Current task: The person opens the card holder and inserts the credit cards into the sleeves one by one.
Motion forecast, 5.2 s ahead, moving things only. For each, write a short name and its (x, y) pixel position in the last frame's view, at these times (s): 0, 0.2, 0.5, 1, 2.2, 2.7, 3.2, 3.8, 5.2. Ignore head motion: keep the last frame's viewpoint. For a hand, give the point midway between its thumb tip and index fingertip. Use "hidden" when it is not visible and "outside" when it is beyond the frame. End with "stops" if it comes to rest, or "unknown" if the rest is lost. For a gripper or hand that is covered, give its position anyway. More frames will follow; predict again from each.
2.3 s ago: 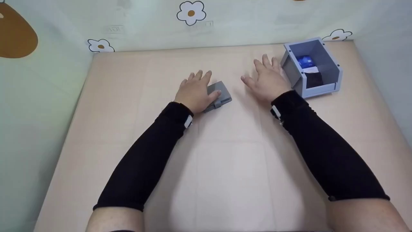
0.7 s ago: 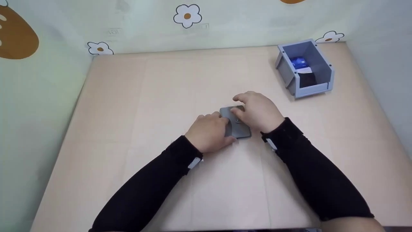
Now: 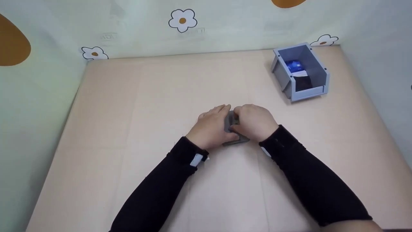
left hand: (232, 123) (233, 127) (233, 130) (233, 130) (233, 130) (235, 127) (232, 117) (212, 117) (221, 118)
right hand: (231, 126) (232, 127) (231, 124) (231, 125) (247, 121) (242, 122) (231, 119) (236, 114) (225, 114)

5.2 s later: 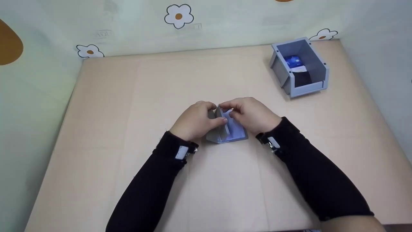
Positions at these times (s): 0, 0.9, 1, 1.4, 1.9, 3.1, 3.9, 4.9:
black credit card: (302, 78) (302, 78) (302, 78) (302, 78) (302, 78) hidden hidden (297, 69)
left hand: (219, 116) (210, 116) (210, 116) (204, 114) (211, 117) (208, 109) unknown
right hand: (223, 111) (224, 115) (225, 115) (226, 114) (228, 106) (294, 72) (293, 73) (299, 66)

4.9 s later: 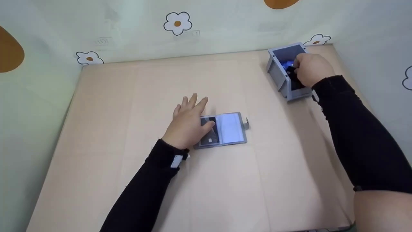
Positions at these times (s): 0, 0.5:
black credit card: (293, 73) (295, 59)
right hand: (294, 69) (299, 52)

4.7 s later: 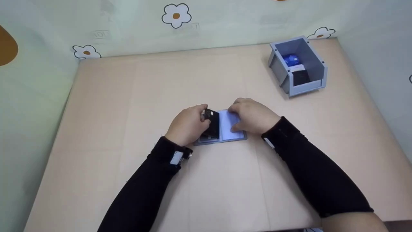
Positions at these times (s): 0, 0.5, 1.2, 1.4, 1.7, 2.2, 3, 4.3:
black credit card: (210, 124) (212, 124) (216, 125) (216, 125) (217, 126) (218, 124) (222, 124) (226, 125)
left hand: (205, 115) (207, 115) (210, 117) (209, 118) (210, 118) (210, 116) (209, 118) (217, 125)

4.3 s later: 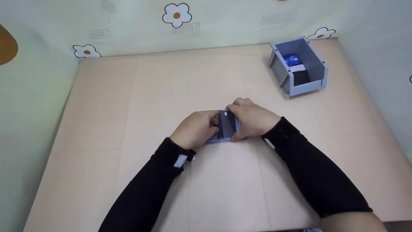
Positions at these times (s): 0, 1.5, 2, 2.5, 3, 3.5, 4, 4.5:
black credit card: (227, 124) (226, 125) (226, 126) (234, 119) (231, 119) (228, 119) hidden hidden
left hand: (218, 125) (213, 121) (213, 122) (215, 121) (215, 121) (215, 115) (214, 111) (212, 112)
right hand: (226, 127) (228, 129) (225, 122) (230, 106) (230, 102) (225, 107) (222, 113) (218, 118)

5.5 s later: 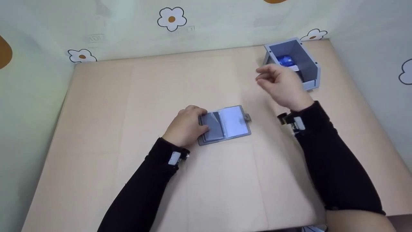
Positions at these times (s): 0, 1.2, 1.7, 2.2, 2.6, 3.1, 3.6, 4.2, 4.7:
right hand: (255, 79) (288, 77) (287, 76) (288, 75) (289, 74) (288, 76) (288, 77) (288, 74) (289, 73)

